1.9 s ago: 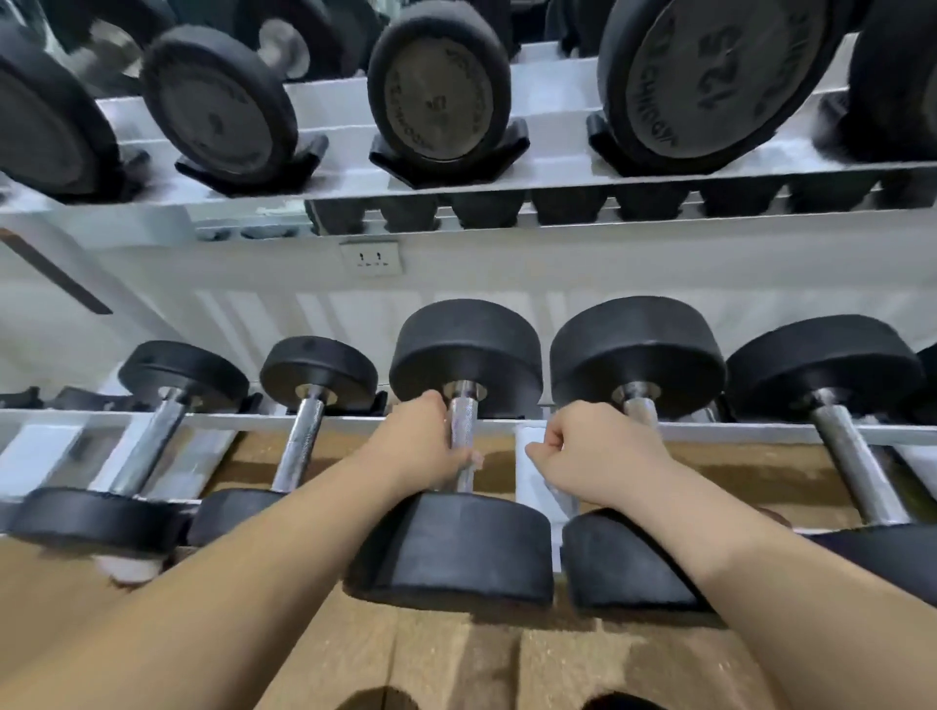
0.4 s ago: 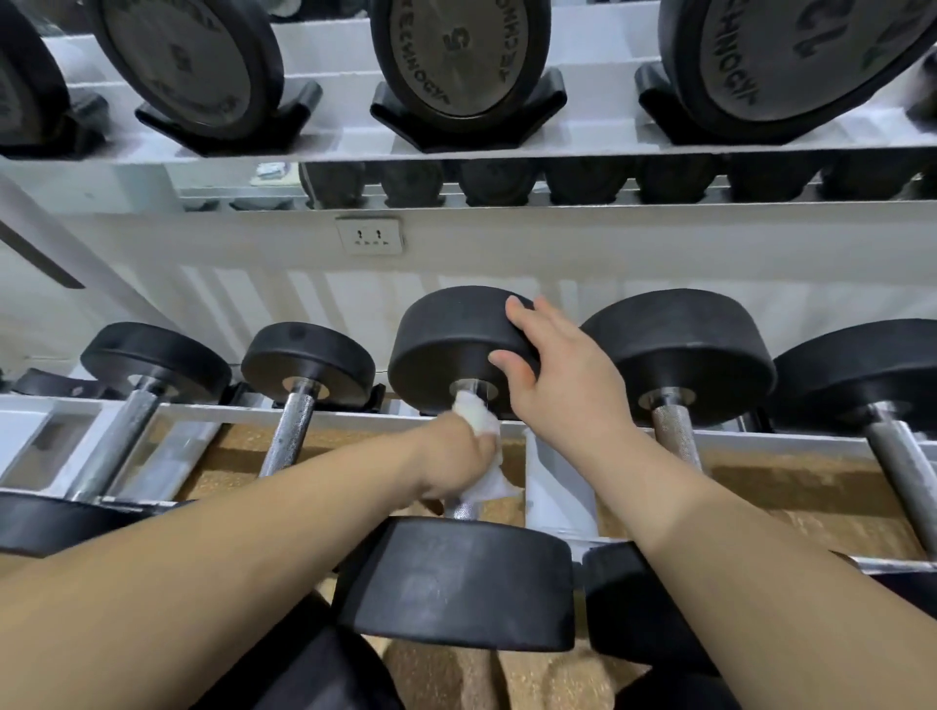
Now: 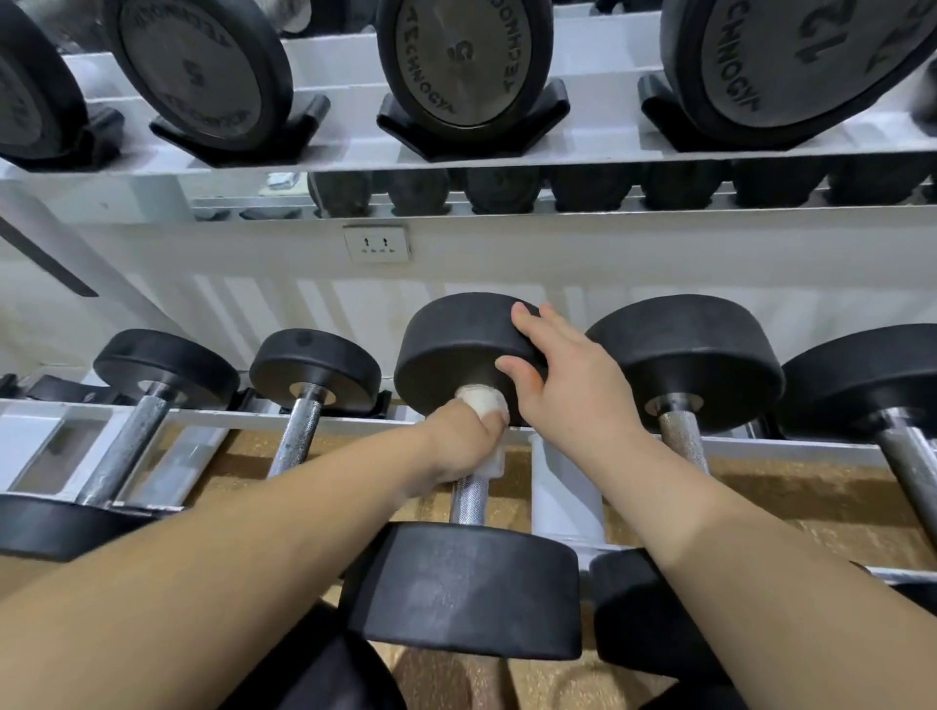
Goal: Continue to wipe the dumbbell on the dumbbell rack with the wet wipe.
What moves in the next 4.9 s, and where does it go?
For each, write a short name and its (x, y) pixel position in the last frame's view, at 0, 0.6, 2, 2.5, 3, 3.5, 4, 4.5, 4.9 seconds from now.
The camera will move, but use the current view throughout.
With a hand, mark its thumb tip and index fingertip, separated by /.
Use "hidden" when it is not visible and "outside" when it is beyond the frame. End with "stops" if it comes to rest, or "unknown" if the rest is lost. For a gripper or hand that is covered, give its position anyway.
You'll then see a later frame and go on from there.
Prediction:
crumpled white wet wipe: (483, 410) (489, 488) (489, 499) (493, 499) (533, 456) (725, 473) (725, 471) (695, 472) (702, 430)
left hand: (501, 413)/(486, 440) (500, 486)/(516, 507) (498, 480)/(507, 490) (501, 485)/(492, 496) (538, 417)/(526, 441) (731, 504)/(726, 493) (755, 500)/(726, 490) (670, 465)/(670, 473) (693, 438)/(684, 450)
right hand: (507, 356)/(517, 301) (507, 358)/(517, 302) (508, 359)/(516, 302) (575, 422)/(581, 448) (709, 454)/(754, 511) (791, 501)/(755, 454) (787, 494)/(756, 481) (772, 501)/(748, 493) (748, 493)/(722, 467)

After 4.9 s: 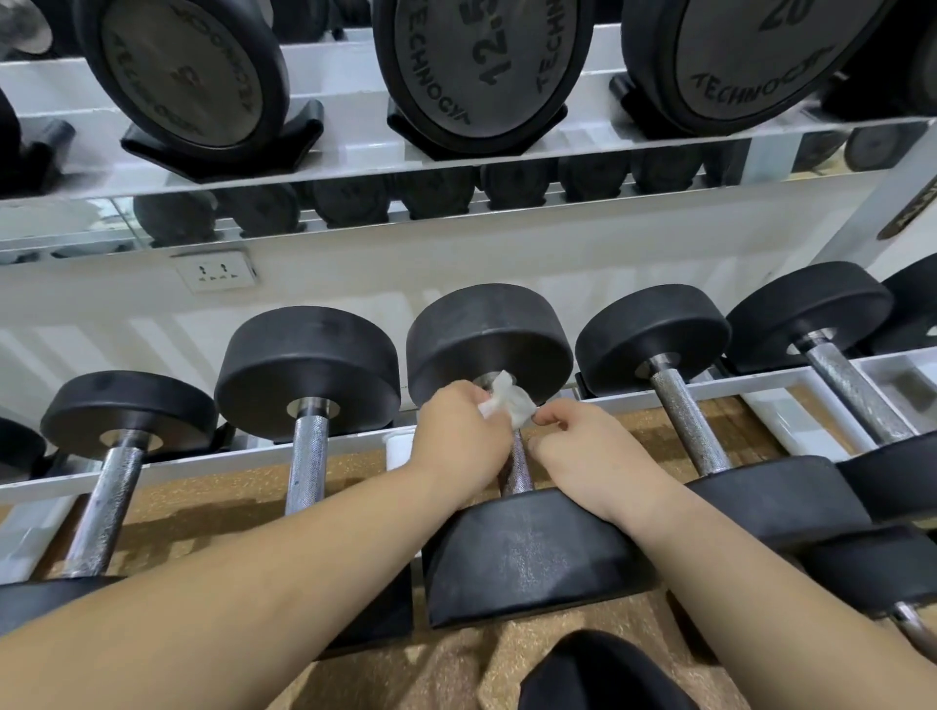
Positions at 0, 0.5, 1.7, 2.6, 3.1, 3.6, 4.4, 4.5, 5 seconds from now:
crumpled white wet wipe: (507, 400) (518, 394) hidden hidden (537, 431) (531, 438) (535, 481) (547, 473) (471, 404)
left hand: (501, 408)/(494, 420) (483, 395)/(507, 371) (513, 442)/(513, 453) (533, 467)/(547, 494) (456, 425)/(470, 411) (472, 426)/(476, 408) (454, 443)/(469, 430) (450, 439)/(467, 424) (451, 443)/(458, 420)
right hand: (539, 445)/(525, 427) (542, 446)/(534, 444) (545, 452)/(531, 455) (547, 456)/(531, 434) (533, 432)/(533, 420) (511, 442)/(476, 427) (548, 499)/(531, 495) (554, 478)/(537, 478) (495, 425)/(491, 434)

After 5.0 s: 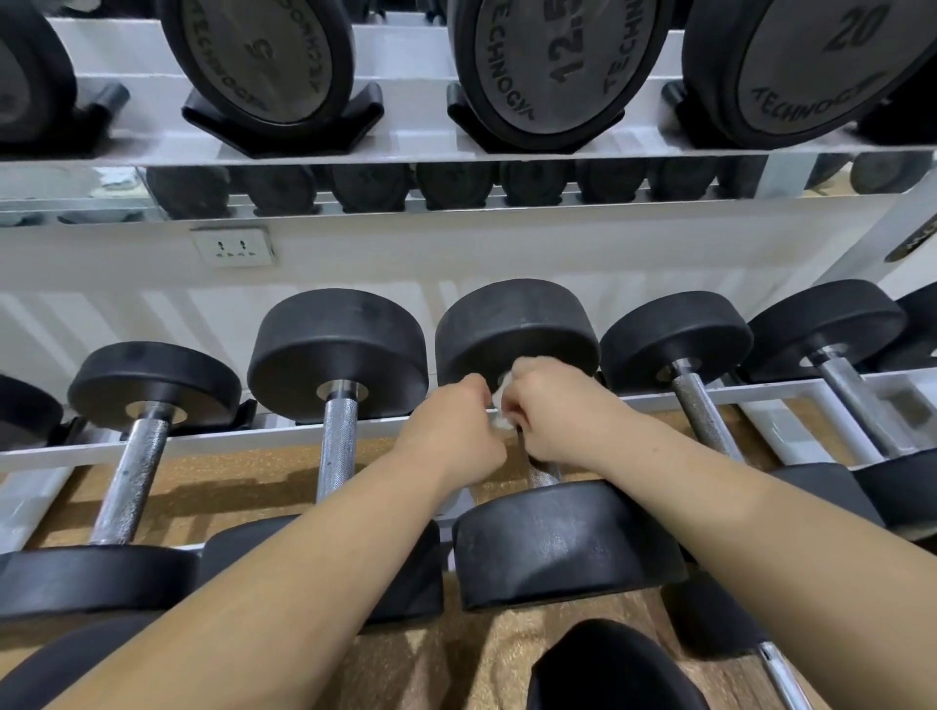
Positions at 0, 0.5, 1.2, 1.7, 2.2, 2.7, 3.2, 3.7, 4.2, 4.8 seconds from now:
crumpled white wet wipe: (502, 395) (549, 454) (617, 458) (673, 462) (681, 445) (712, 432) (738, 421) (748, 432) (735, 415) (696, 369)
left hand: (482, 432)/(488, 410) (554, 467)/(531, 459) (516, 472)/(544, 495) (642, 444)/(653, 460) (678, 436)/(669, 444) (695, 388)/(698, 390) (741, 454)/(750, 448) (727, 457)/(747, 461) (734, 414)/(737, 406) (644, 397)/(658, 397)
right hand: (524, 418)/(521, 426) (582, 405)/(560, 407) (617, 420)/(620, 452) (745, 415)/(792, 459) (751, 421)/(802, 460) (778, 410)/(819, 460) (778, 415)/(761, 410) (769, 422)/(753, 425) (762, 435)/(742, 420) (706, 370)/(718, 376)

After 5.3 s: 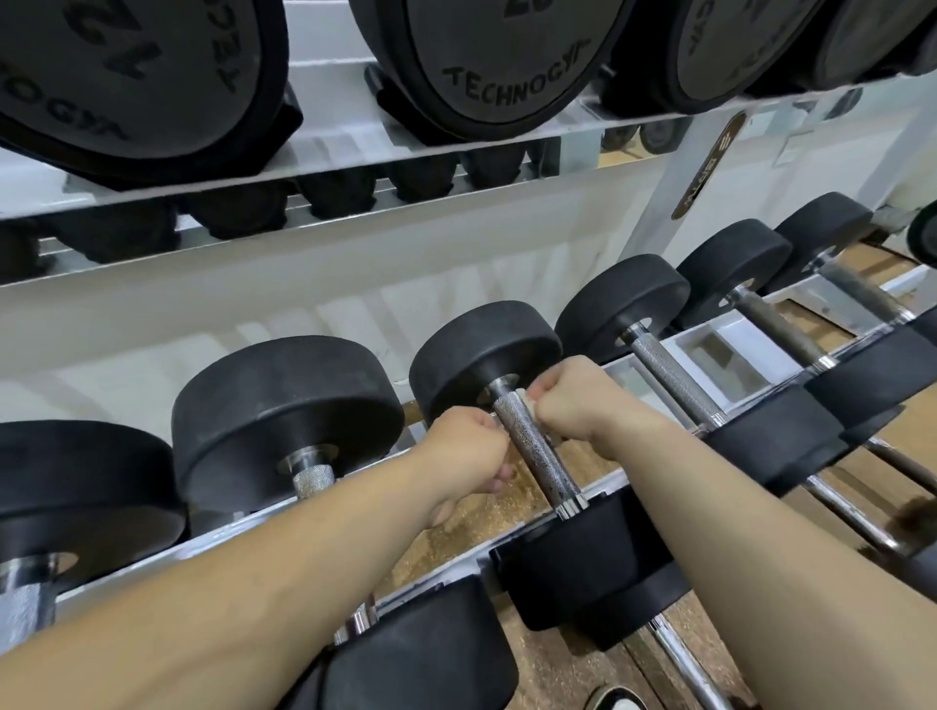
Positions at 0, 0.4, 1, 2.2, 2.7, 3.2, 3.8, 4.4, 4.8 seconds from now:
crumpled white wet wipe: (527, 403) (536, 409) (548, 418) (497, 435) hidden hidden (609, 363) hidden hidden
left hand: (495, 443)/(509, 446) (513, 440)/(522, 443) (519, 414)/(529, 414) (489, 440)/(502, 427) (528, 510)/(553, 495) (516, 484)/(549, 457) (593, 379)/(605, 343) unknown
right hand: (560, 421)/(545, 429) (571, 465)/(561, 465) (575, 426)/(561, 430) (565, 413)/(546, 418) (562, 426)/(553, 435) (564, 422)/(551, 429) (596, 299)/(587, 329) unknown

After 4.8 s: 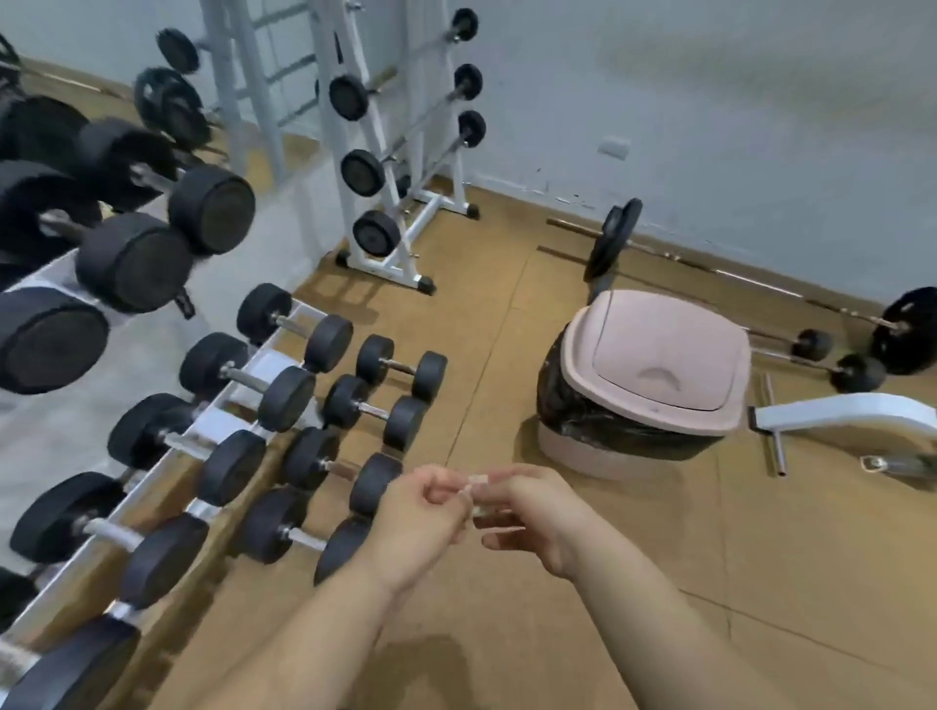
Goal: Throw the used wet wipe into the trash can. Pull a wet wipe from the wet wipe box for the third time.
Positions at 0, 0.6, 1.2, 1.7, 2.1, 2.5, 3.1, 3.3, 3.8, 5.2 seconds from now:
crumpled white wet wipe: (474, 490) (653, 358) (667, 374) hidden hidden hidden hidden hidden hidden hidden
left hand: (470, 497)/(471, 489) (645, 356)/(653, 349) (671, 344)/(675, 340) (644, 342)/(637, 340) (500, 486)/(505, 470) outside unknown
right hand: (471, 495)/(472, 483) (650, 367)/(644, 366) (670, 377)/(665, 379) (637, 358)/(633, 362) (486, 433)/(482, 438) outside unknown

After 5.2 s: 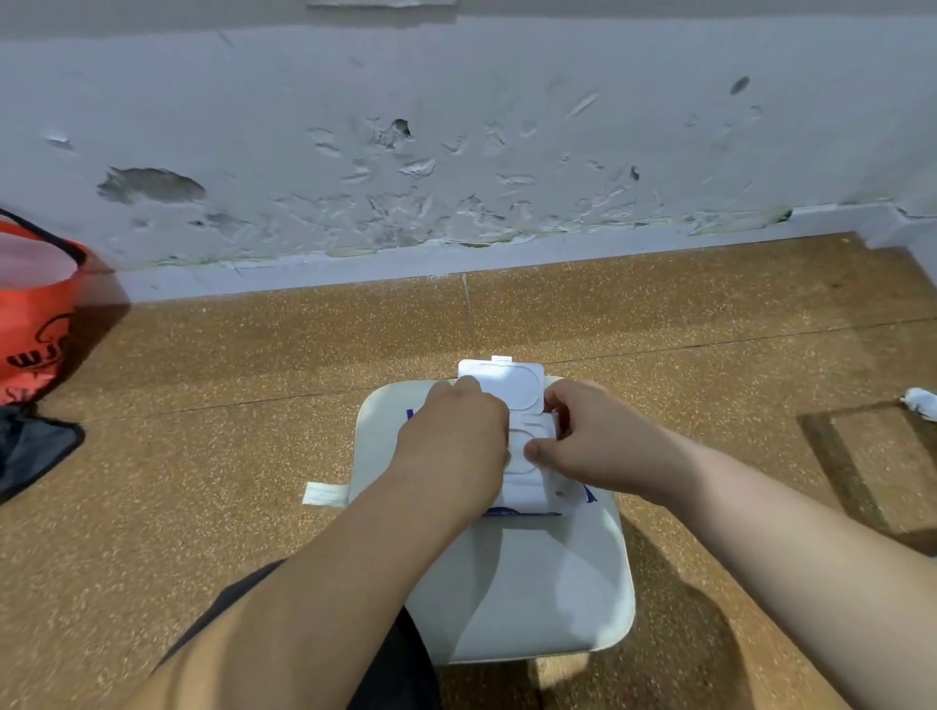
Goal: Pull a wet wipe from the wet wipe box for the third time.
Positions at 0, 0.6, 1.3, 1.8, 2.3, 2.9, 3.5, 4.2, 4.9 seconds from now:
smooth white wet wipe: hidden hidden (502, 427) (512, 395) (505, 408) (492, 394) (492, 385) (451, 363) (443, 366)
left hand: (495, 434)/(498, 432) (502, 449)/(502, 409) (473, 386)/(484, 380) (531, 409)/(493, 410) (478, 389)/(486, 413) (525, 402)/(467, 406) (480, 354)/(467, 366) (466, 345)/(443, 357) (414, 342)/(411, 327)
right hand: (527, 446)/(542, 423) (493, 484)/(508, 427) (490, 489)/(519, 433) (522, 413)/(538, 429) (527, 401)/(535, 422) (525, 384)/(533, 397) (501, 391)/(508, 392) (545, 418)/(519, 380) (520, 465)/(502, 376)

